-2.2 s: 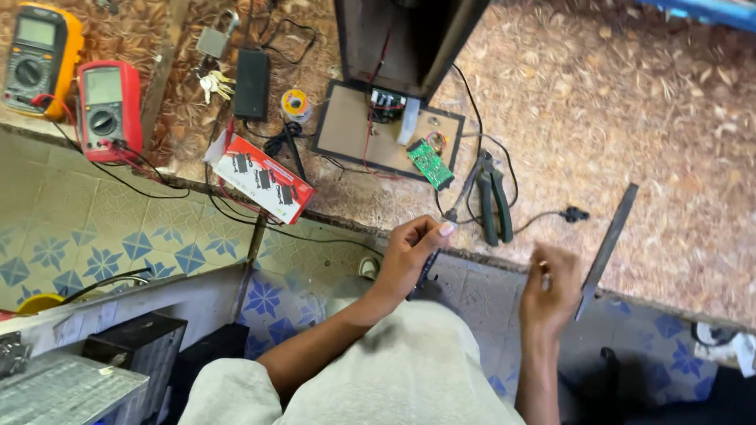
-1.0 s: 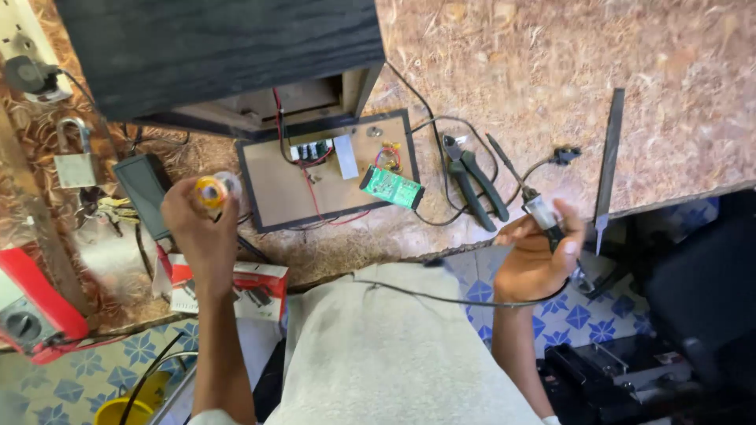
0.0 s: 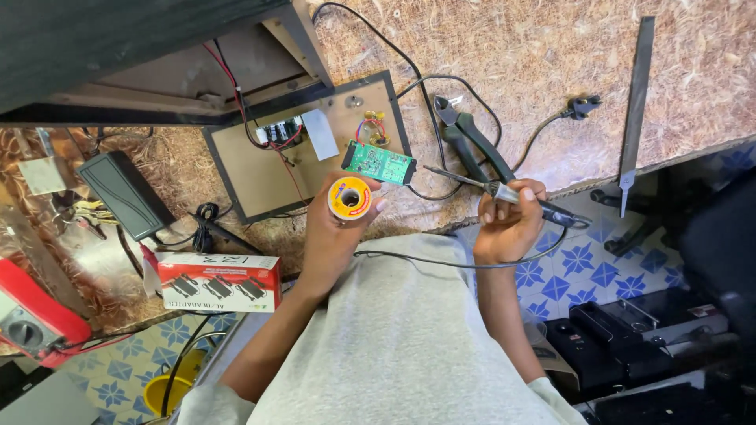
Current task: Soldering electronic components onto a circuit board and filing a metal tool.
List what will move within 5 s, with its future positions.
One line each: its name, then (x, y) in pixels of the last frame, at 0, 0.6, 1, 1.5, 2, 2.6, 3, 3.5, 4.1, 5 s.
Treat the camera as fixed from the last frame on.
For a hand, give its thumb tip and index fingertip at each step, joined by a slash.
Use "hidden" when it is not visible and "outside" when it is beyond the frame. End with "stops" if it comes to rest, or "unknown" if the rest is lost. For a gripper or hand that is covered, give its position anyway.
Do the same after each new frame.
black-handled soldering iron: (507, 195) (509, 197) (510, 198) (511, 202) (495, 198) (480, 193) stops
solder spool with orange label: (350, 198) (379, 200) (376, 201) (381, 203) (386, 191) (391, 184) stops
left hand: (389, 201)/(375, 182) (396, 204)/(393, 191) (391, 208)/(389, 191) (396, 207)/(394, 191) (386, 196)/(387, 181) (391, 190)/(386, 176) stops
right hand: (529, 192)/(518, 189) (531, 199)/(522, 192) (530, 203)/(522, 196) (532, 206)/(522, 198) (510, 192)/(504, 188) (489, 191)/(485, 190) (492, 188)/(486, 189) stops

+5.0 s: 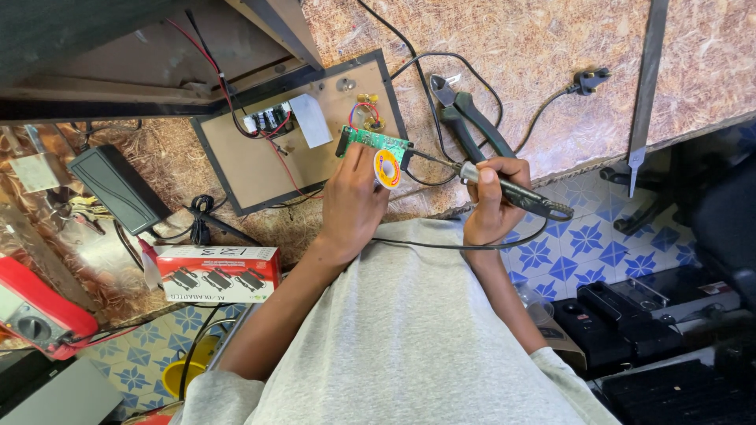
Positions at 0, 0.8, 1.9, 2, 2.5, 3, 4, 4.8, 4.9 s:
solder spool with orange label: (386, 169) (383, 171) (389, 163) (389, 163) (389, 162) (390, 161) (388, 161) (374, 159) (373, 159)
left hand: (385, 176)/(380, 160) (384, 178)/(379, 160) (383, 171)/(378, 148) (384, 171)/(379, 149) (386, 169)/(379, 148) (385, 170)/(380, 145) (384, 169)/(379, 149) (376, 163)/(373, 147) (374, 163)/(372, 145)
right hand: (490, 170)/(482, 170) (490, 170)/(485, 171) (472, 178)/(470, 176) (475, 179)/(471, 177) (489, 167)/(479, 165) (496, 157)/(488, 157) stops

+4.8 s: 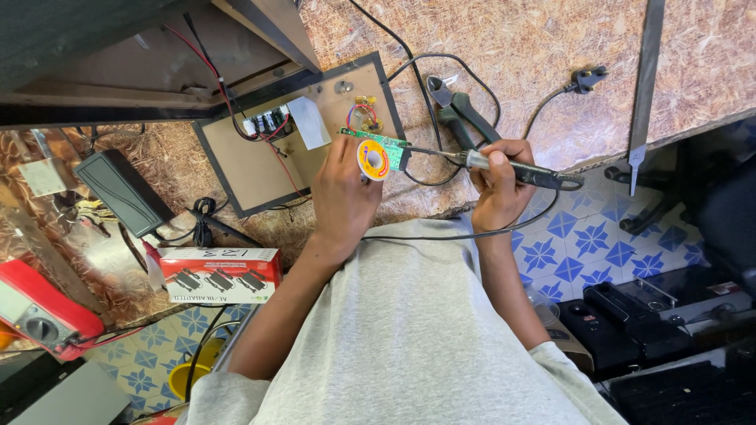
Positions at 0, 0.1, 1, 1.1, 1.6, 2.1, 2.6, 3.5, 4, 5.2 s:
solder spool with orange label: (373, 159) (372, 159) (387, 164) (389, 162) (389, 161) (378, 160) (375, 163) stops

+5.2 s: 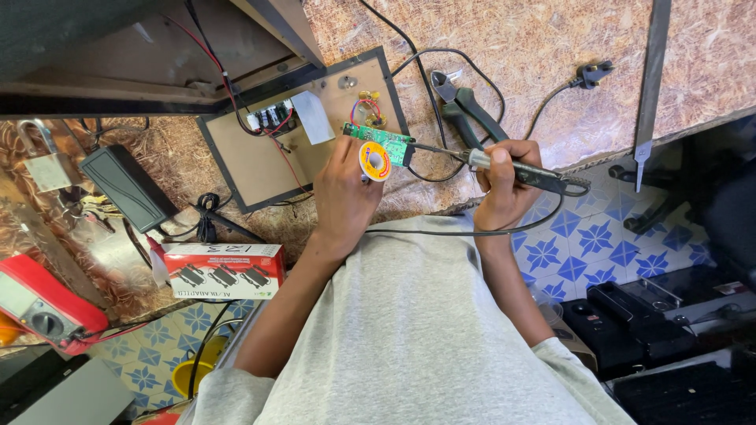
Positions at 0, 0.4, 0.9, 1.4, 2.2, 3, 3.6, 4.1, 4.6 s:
black-handled soldering iron: (489, 162) (485, 159) (486, 160) (486, 162) (484, 161) (485, 161) (485, 161) (486, 161) (569, 163)
solder spool with orange label: (374, 162) (375, 161) (375, 162) (376, 161) (374, 163) (373, 163) (372, 163) (371, 164) (370, 210)
left hand: (380, 166)/(375, 151) (377, 165)/(374, 151) (378, 167)/(373, 152) (378, 166)/(373, 153) (377, 164)/(371, 153) (376, 167)/(371, 153) (376, 166)/(371, 153) (376, 167)/(371, 156) (384, 216)/(381, 202)
right hand: (501, 152)/(490, 154) (498, 148)/(487, 151) (498, 149)/(488, 152) (498, 150)/(488, 154) (496, 149)/(486, 153) (498, 149)/(487, 153) (498, 150)/(489, 154) (501, 148)/(489, 153) (574, 184)/(591, 169)

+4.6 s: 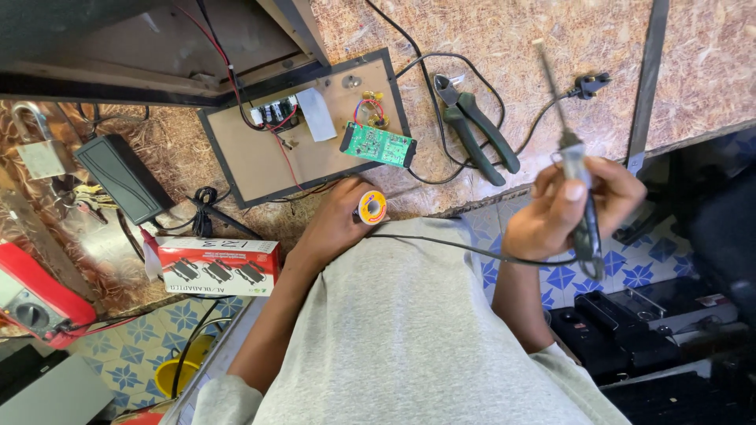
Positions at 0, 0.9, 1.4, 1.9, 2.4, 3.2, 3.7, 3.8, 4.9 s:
black-handled soldering iron: (574, 165) (550, 145) (526, 150) (487, 174) (478, 172) (574, 141) (555, 128) (541, 160) outside
solder spool with orange label: (371, 208) (361, 214) hidden hidden hidden hidden hidden hidden (348, 228)
left hand: (386, 215)/(382, 201) (354, 229)/(363, 192) (374, 182)/(379, 158) (381, 162)/(403, 129) (381, 167)/(400, 128) (378, 163)/(396, 127) (383, 165)/(399, 129) (410, 222)/(408, 197) outside
right hand: (579, 185)/(595, 172) (543, 129)/(555, 121) (525, 155)/(534, 144) (502, 168)/(497, 169) (490, 166)/(487, 167) (549, 162)/(563, 140) (536, 140)/(550, 123) (510, 170)/(535, 159) (322, 253)/(311, 249)

